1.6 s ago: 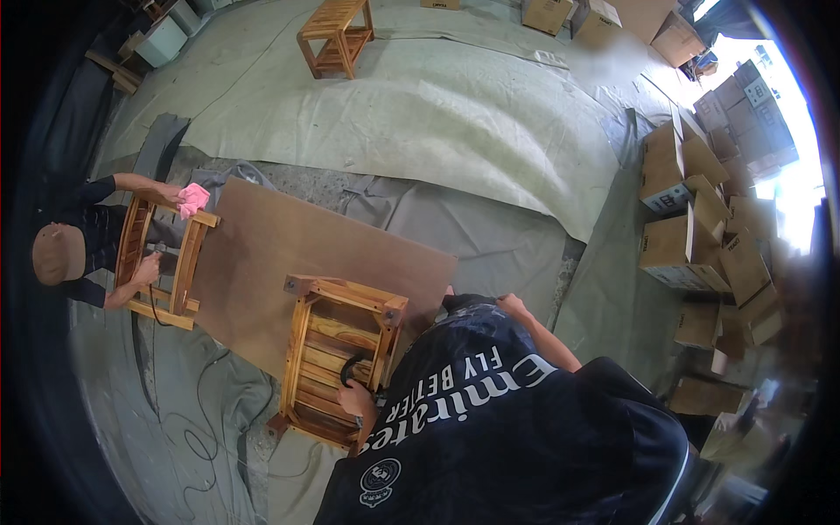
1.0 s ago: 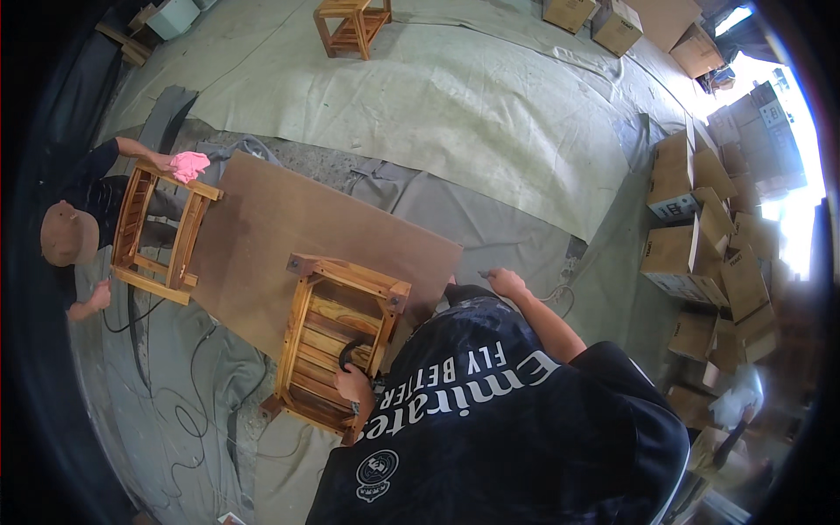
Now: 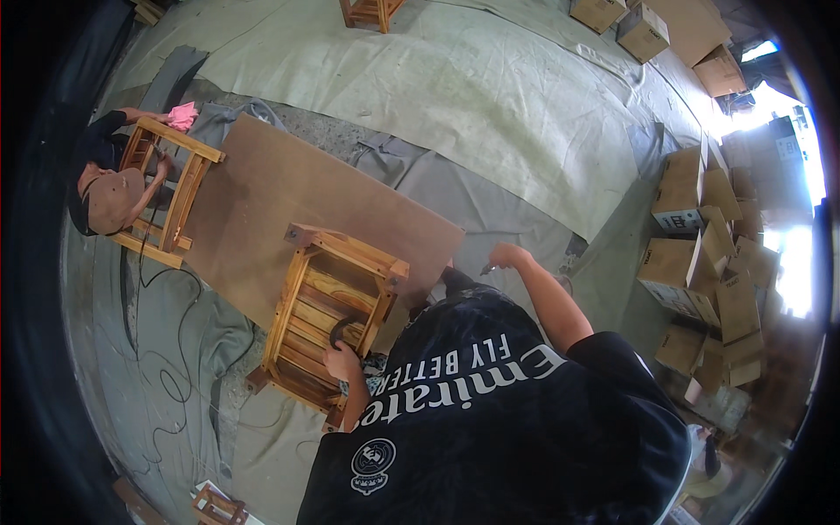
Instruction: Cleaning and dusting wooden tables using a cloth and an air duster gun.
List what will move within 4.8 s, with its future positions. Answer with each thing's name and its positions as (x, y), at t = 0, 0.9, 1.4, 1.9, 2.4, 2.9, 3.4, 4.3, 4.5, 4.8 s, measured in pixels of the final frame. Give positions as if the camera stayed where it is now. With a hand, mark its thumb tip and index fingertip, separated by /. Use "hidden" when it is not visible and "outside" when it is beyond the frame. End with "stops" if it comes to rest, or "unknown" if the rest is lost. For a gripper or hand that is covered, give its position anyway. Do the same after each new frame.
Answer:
blue-grey leopard-print cloth: (369, 367) (366, 370) (368, 374) (366, 348) (358, 377) (341, 358) (333, 359) stops
metal air duster gun with hose: (492, 265) (486, 260) (486, 277) (485, 280) (453, 293) (456, 244) (477, 243) (466, 238) (475, 236) (473, 242)
left hand: (337, 342)/(335, 350) (337, 342)/(335, 349) (340, 347)/(332, 352) (342, 339)/(336, 345) (342, 346)/(337, 352) (300, 353)/(300, 358) (343, 378)/(331, 384) (391, 385)/(384, 385) (397, 389)/(391, 389) (407, 393)/(402, 392)
right hand: (494, 270)/(498, 269) (488, 266)/(496, 263) (489, 278)/(493, 275) (479, 284)/(486, 280) (459, 283)/(465, 282) (449, 253)/(461, 242) (471, 246)/(486, 241) (462, 241)/(477, 234) (474, 234)/(488, 232) (475, 237)/(487, 237)

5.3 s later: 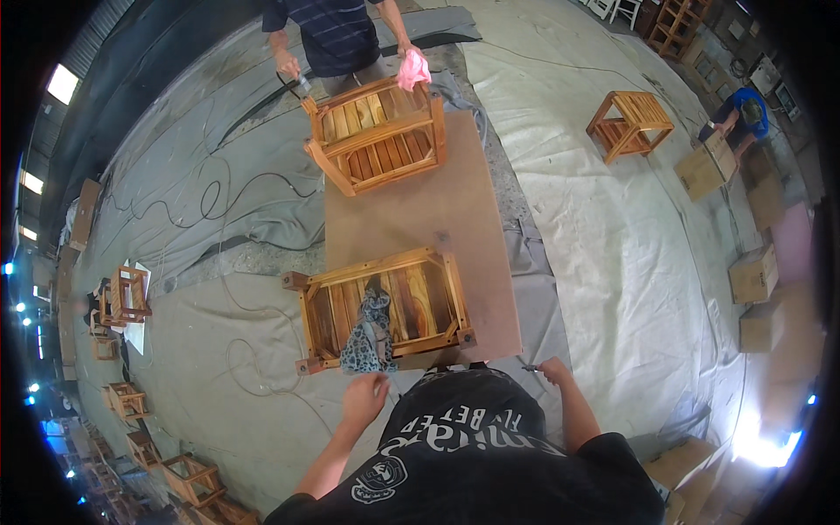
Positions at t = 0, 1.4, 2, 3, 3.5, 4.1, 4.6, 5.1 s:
metal air duster gun with hose: (532, 367) (531, 361) (533, 364) (523, 354) (525, 346) (483, 282) (469, 260) (460, 260)
left hand: (394, 393)/(390, 390) (459, 401)/(464, 404) (471, 393)/(476, 386) (425, 431)/(411, 419) (387, 343)/(388, 355) (387, 331)/(361, 323) (378, 344)/(366, 341) (380, 342)/(367, 338)
right hand: (535, 367)/(540, 375) (535, 361)/(534, 366) (536, 365)/(539, 372) (523, 352)/(531, 359) (528, 350)/(530, 347) (493, 284)/(493, 281) (469, 261)/(472, 257) (459, 260)/(469, 257)

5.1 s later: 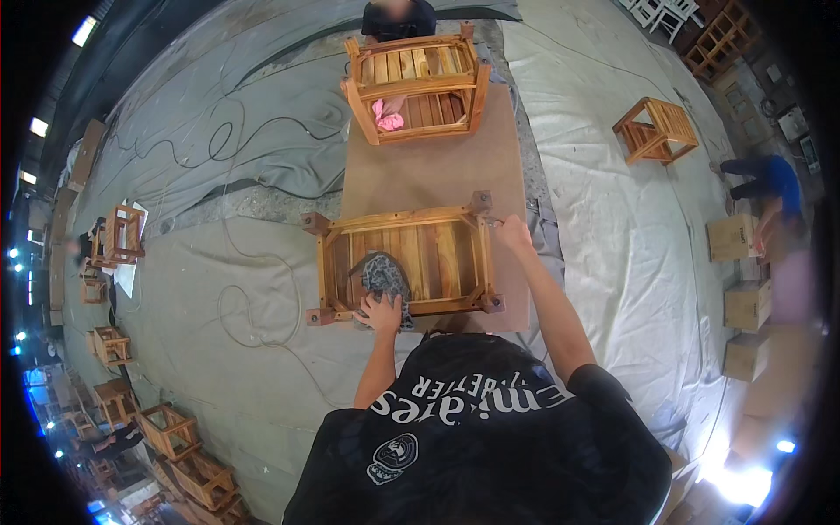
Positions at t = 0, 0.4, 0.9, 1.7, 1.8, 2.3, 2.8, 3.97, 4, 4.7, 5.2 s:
blue-grey leopard-print cloth: (385, 281) (383, 281) (385, 280) (384, 279) (387, 274) (409, 275) (417, 277) (430, 279) stops
metal air duster gun with hose: (497, 224) (494, 222) (491, 225) (493, 219) (498, 231) (537, 318) (536, 322) (498, 238) (493, 234) (475, 222) (487, 221)
left hand: (399, 297)/(385, 292) (400, 298)/(387, 293) (401, 298)/(387, 293) (405, 297)/(385, 290) (407, 290)/(381, 280) (443, 235)/(436, 233) (466, 261)/(470, 251) (464, 265)/(457, 263) (458, 267)/(450, 265) (440, 263)/(430, 262) (439, 263)/(431, 260)
right hand: (498, 223)/(507, 223) (493, 221)/(502, 223) (491, 227)/(493, 226) (493, 222)/(495, 222) (501, 233)/(502, 231) (543, 327)/(546, 317) (544, 334)/(547, 323) (490, 246)/(494, 257) (486, 238)/(491, 248) (483, 226)/(487, 225) (490, 222)/(489, 219)

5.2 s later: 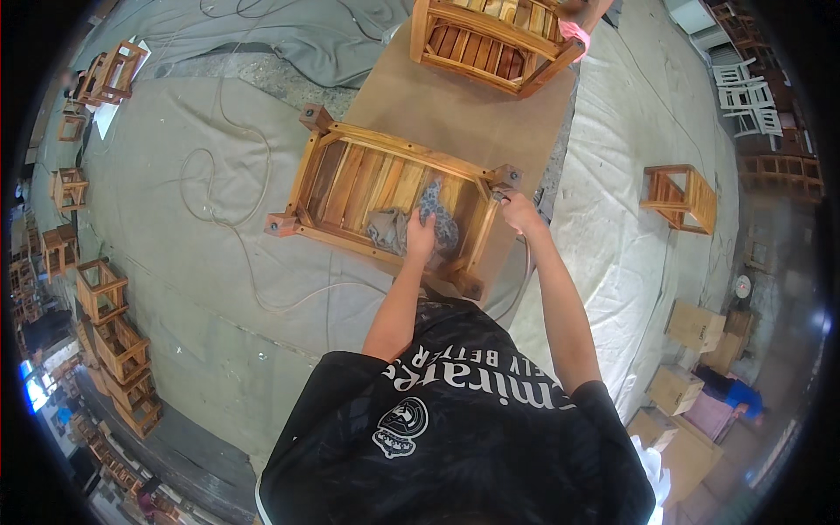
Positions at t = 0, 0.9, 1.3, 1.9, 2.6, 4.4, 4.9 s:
blue-grey leopard-print cloth: (412, 226) (412, 226) (415, 226) (415, 226) (412, 230) (456, 255) (456, 255)
metal air duster gun with hose: (501, 197) (490, 215) (482, 225) (482, 211) (501, 264) (502, 193) (502, 207)
left hand: (433, 215)/(425, 207) (437, 213)/(426, 206) (439, 213)/(428, 205) (436, 213)/(423, 205) (465, 199)/(461, 193) (252, 512)/(257, 508) (364, 423)/(355, 404)
right hand: (505, 201)/(503, 196) (486, 219)/(489, 226) (477, 232)/(486, 234) (474, 218)/(485, 219) (497, 268)/(498, 266) (507, 199)/(507, 200) (503, 216)/(498, 219)

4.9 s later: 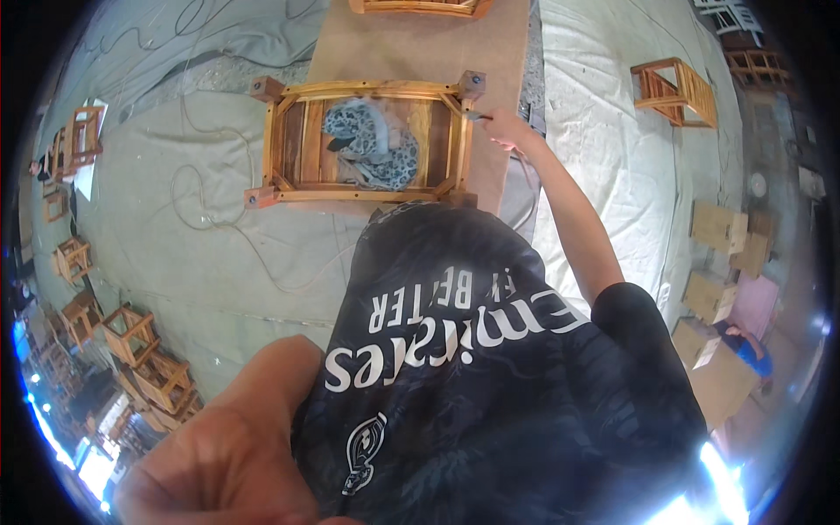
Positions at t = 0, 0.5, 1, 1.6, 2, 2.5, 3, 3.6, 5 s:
blue-grey leopard-print cloth: (371, 143) (362, 130) (396, 129) (383, 170) (383, 162) (391, 151) (405, 159) (415, 160) (414, 160)
metal air duster gun with hose: (479, 117) (479, 178) (535, 247) (450, 123) (450, 118) (494, 160) (547, 221) (490, 118) (473, 120)
left hand: (285, 341)/(267, 316) (419, 131)/(373, 115) (435, 131)/(427, 113) (409, 161)/(409, 171) (421, 146)/(383, 147) (427, 104)/(417, 104) (450, 119)/(445, 117) (452, 137)/(448, 138) (445, 135)/(441, 134)
right hand: (483, 125)/(479, 130) (486, 181)/(486, 177) (538, 258)/(539, 246) (442, 121)/(444, 133) (447, 119)/(448, 124) (499, 171)/(494, 175) (549, 238)/(543, 230) (490, 120)/(484, 122) (471, 113)/(472, 127)

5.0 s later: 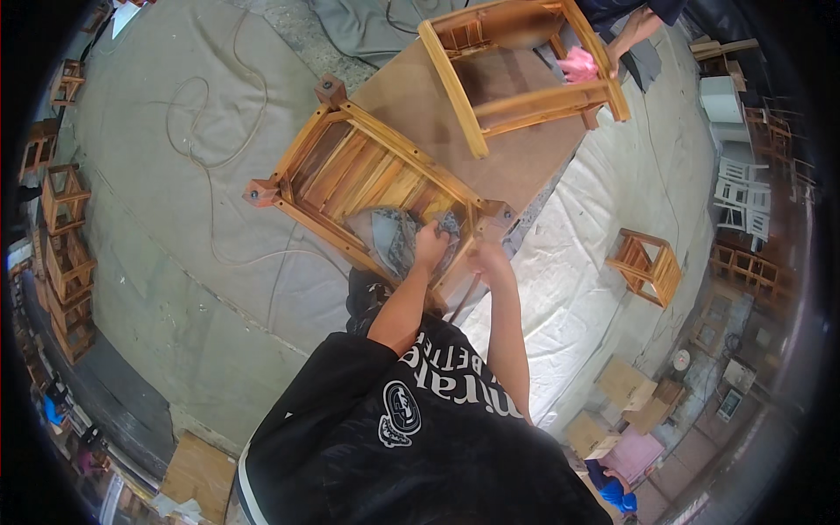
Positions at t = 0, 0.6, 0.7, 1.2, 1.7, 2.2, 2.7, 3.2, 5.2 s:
blue-grey leopard-print cloth: (404, 236) (404, 234) (398, 233) (391, 237) (391, 244) (423, 252) (440, 202) (443, 201) (422, 249)
metal air duster gun with hose: (478, 239) (473, 275) (482, 291) (491, 246) (490, 244) (494, 259) (456, 295) (455, 287) (486, 350)
left hand: (445, 233)/(441, 229) (447, 210)/(443, 202) (455, 210)/(453, 204) (425, 261)/(412, 258) (395, 263)/(396, 240) (438, 250)/(436, 230) (481, 237)/(476, 233) (469, 246)/(471, 232) (439, 281)/(425, 274)
right hand: (479, 232)/(473, 244) (475, 276)/(468, 281) (484, 299)/(476, 304) (491, 250)/(485, 249) (491, 251)/(485, 246) (493, 264)/(488, 257) (463, 301)/(458, 306) (459, 288)/(458, 294) (482, 364)/(490, 352)

